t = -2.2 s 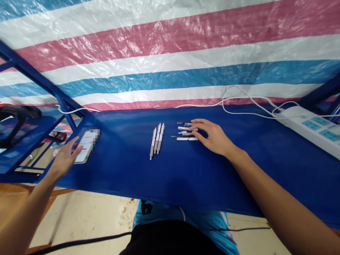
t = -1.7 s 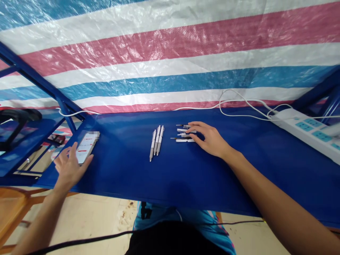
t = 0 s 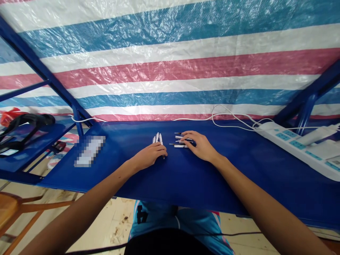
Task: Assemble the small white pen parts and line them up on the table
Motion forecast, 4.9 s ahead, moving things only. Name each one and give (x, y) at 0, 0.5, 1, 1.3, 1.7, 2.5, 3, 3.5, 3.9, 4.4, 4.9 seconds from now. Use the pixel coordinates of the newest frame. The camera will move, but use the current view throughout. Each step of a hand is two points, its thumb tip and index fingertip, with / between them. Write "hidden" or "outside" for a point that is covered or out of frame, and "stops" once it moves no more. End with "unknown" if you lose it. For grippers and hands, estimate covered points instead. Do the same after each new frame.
white click pen: (161, 141) (173, 143) (180, 138) (179, 135) (175, 139) (175, 139) (175, 140) (177, 139) (177, 141) stops
left hand: (157, 152)/(167, 158) (171, 148)/(179, 148) (181, 141)/(183, 140) (177, 137)/(176, 137) (175, 141)/(176, 138) (174, 139)/(175, 139) (174, 139)/(175, 140) (174, 139)/(176, 138) (174, 141)/(176, 140) (173, 140)/(173, 141) (169, 141)/(169, 148)
right hand: (182, 141)/(178, 142) (182, 141)/(179, 143) (182, 138)/(185, 146) (185, 135)/(184, 139) (183, 139)/(181, 143) (183, 141)/(181, 145) (183, 142)/(182, 147) (184, 140)/(186, 149) (186, 145)/(185, 151) (187, 143)/(185, 147) (186, 143)/(182, 145)

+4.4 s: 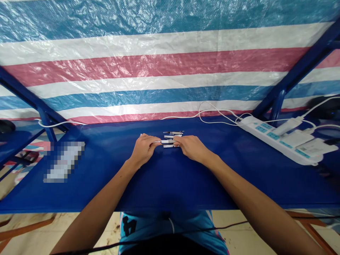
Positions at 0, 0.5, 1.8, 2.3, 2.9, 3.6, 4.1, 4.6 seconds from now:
left hand: (161, 141)/(161, 142) (157, 143)/(158, 150) (161, 141)/(161, 144) (164, 144)/(164, 142) (164, 145)/(164, 145) (160, 143)/(157, 153) (160, 143)/(153, 154) (163, 144)/(164, 144)
right hand: (176, 143)/(174, 147) (175, 143)/(172, 145) (171, 144)/(169, 148) (172, 145)/(171, 151) (175, 146)/(176, 154) (177, 143)/(172, 147) (171, 144)/(169, 146) (170, 150)/(168, 155)

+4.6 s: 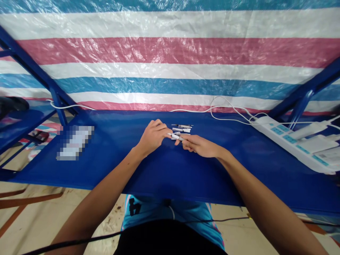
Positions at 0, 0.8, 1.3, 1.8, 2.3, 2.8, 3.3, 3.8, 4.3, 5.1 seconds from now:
left hand: (173, 134)/(172, 135) (169, 133)/(166, 139) (166, 136)/(157, 144) (173, 135)/(173, 136) (169, 132)/(166, 140) (170, 132)/(169, 135) stops
right hand: (179, 141)/(176, 147) (185, 140)/(181, 143) (180, 140)/(176, 143) (178, 142)/(177, 149) (182, 140)/(180, 145) (179, 134)/(179, 139) (179, 134)/(178, 138) (178, 134)/(179, 137) (179, 135)/(180, 136) (178, 134)/(178, 134)

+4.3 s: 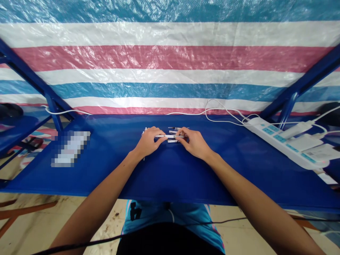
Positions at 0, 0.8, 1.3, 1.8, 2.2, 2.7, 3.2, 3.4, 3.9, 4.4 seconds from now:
right hand: (175, 138)/(176, 139) (174, 137)/(175, 137) (187, 122)/(190, 140) (194, 124)/(189, 139) (178, 133)/(180, 140) (176, 138)/(177, 137) (176, 136)/(178, 142) (176, 137)/(177, 140) (176, 138)/(176, 138) (175, 137)/(176, 142)

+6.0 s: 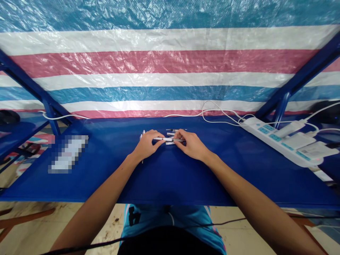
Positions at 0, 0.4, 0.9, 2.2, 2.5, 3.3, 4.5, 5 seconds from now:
white click pen: (164, 139) (164, 139) (164, 139) (164, 138) (163, 139) (163, 141) (166, 145) (169, 148)
left hand: (165, 139)/(165, 140) (165, 139)/(165, 140) (165, 139)/(165, 141) (163, 139)/(165, 140) (164, 139)/(165, 140) (165, 141)/(166, 142) (165, 144)/(168, 146) (168, 149)/(171, 150)
right hand: (173, 142)/(173, 141) (173, 140)/(173, 145) (174, 142)/(174, 142) (178, 142)/(177, 144) (181, 143)/(180, 146) (180, 143)/(184, 148) (184, 143)/(189, 150) (184, 143)/(191, 150)

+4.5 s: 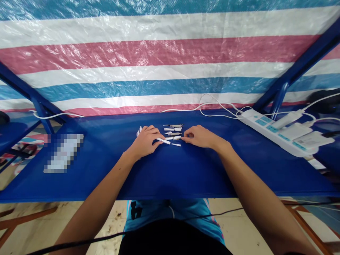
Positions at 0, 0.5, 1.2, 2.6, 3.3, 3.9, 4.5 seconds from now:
white click pen: (163, 141) (166, 144) (174, 152) stops
left hand: (162, 140)/(165, 141) (166, 144)/(168, 145) (175, 153)/(176, 154) (175, 147)/(169, 148) (163, 136)/(164, 139) (159, 134)/(160, 136) (162, 138)/(161, 141)
right hand: (181, 138)/(186, 144) (182, 138)/(188, 145) (181, 134)/(187, 142) (177, 138)/(186, 144) (174, 141)/(175, 143) (178, 140)/(175, 140) (180, 142)/(177, 145)

